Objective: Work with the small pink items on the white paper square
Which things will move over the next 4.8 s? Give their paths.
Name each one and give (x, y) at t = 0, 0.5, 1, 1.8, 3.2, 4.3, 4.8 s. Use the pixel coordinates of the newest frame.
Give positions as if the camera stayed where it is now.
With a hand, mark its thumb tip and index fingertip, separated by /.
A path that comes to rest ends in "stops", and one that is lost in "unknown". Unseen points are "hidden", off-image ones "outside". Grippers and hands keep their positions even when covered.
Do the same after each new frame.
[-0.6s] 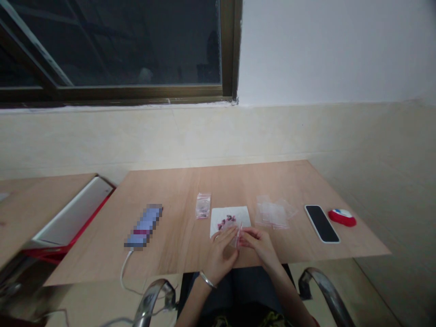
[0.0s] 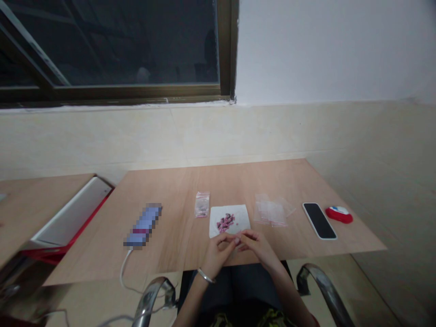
small clear zip bag: (236, 242) (232, 247) (234, 242) (233, 238) (245, 230) stops
left hand: (237, 239)/(238, 241) (231, 241)/(229, 250) (231, 243)/(236, 237) (227, 240)/(233, 238) (222, 233)/(222, 233) (227, 222)/(227, 222) (229, 222)/(230, 219)
right hand: (239, 236)/(236, 240) (236, 241)/(238, 248) (238, 236)/(240, 243) (231, 250)/(232, 223) (241, 237)/(248, 220) (241, 234)/(246, 218) (240, 231)/(245, 219)

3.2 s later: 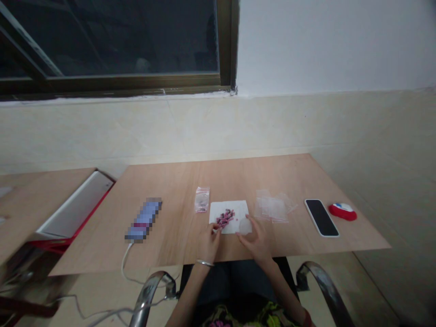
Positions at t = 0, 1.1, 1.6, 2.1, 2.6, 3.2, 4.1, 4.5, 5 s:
left hand: (221, 229)/(221, 229) (226, 218)/(226, 218) (227, 218)/(229, 215) (221, 231)/(222, 228) (222, 228)/(222, 227) (236, 226)/(237, 222) unknown
right hand: (240, 233)/(247, 216) (240, 231)/(246, 215) (239, 228)/(244, 216) (246, 221)/(246, 215) (242, 226)/(248, 216) (238, 233)/(243, 218) (241, 230)/(249, 216) (240, 231)/(246, 215) (235, 234)/(239, 219)

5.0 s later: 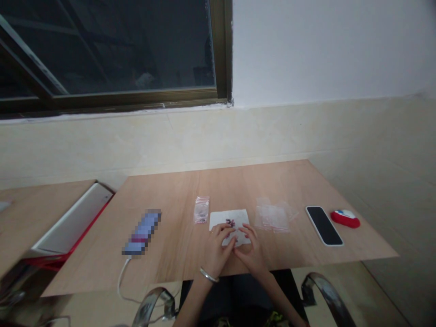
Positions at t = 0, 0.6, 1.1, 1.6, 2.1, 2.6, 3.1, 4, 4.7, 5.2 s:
small clear zip bag: (240, 237) (243, 236) (243, 236) (240, 230) (241, 217) (244, 216) (243, 219) (235, 227) stops
left hand: (234, 236)/(236, 231) (224, 240)/(223, 237) (227, 237)/(227, 237) (231, 226)/(232, 223) (220, 230)/(220, 226) (218, 233)/(220, 229) (217, 233)/(218, 231) (220, 224)/(222, 218) (223, 238)/(222, 237) (221, 233)/(222, 232)
right hand: (236, 246)/(239, 230) (239, 244)/(246, 227) (239, 245)/(246, 228) (237, 237)/(242, 220) (236, 224)/(243, 208) (239, 223)/(246, 207) (239, 225)/(245, 210) (231, 235)/(235, 218) stops

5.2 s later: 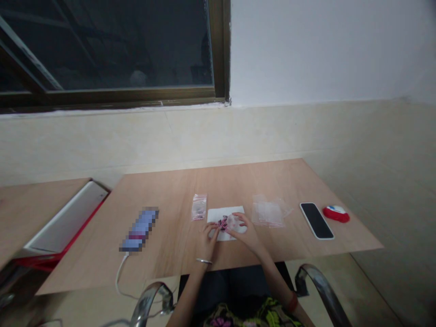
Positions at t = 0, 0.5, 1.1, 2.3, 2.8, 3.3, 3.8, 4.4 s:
left hand: (219, 229)/(220, 227) (221, 222)/(221, 217) (217, 229)/(217, 226) (225, 221)/(224, 223) (224, 220)/(224, 223) (222, 221)/(224, 222) (227, 222)/(229, 225) (228, 224)/(230, 227)
right hand: (229, 231)/(233, 215) (227, 235)/(230, 219) (230, 231)/(234, 215) (234, 224)/(234, 220) (240, 216)/(238, 217) (236, 219)/(234, 222) (236, 222)/(233, 223) (232, 224)/(230, 224)

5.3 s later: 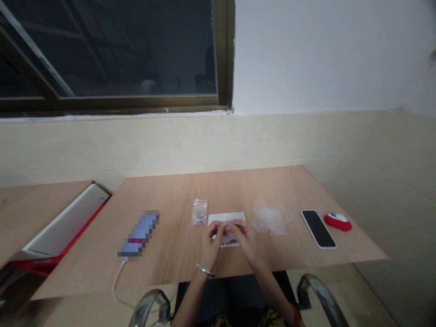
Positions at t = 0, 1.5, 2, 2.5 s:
small clear zip bag: (228, 233) (199, 214) stops
left hand: (225, 225)/(228, 230) (194, 208)/(194, 208) (195, 219)/(192, 213) (225, 219)/(226, 210)
right hand: (232, 225)/(229, 224) (209, 213)/(205, 214) (207, 216)/(203, 221) (237, 217)/(234, 209)

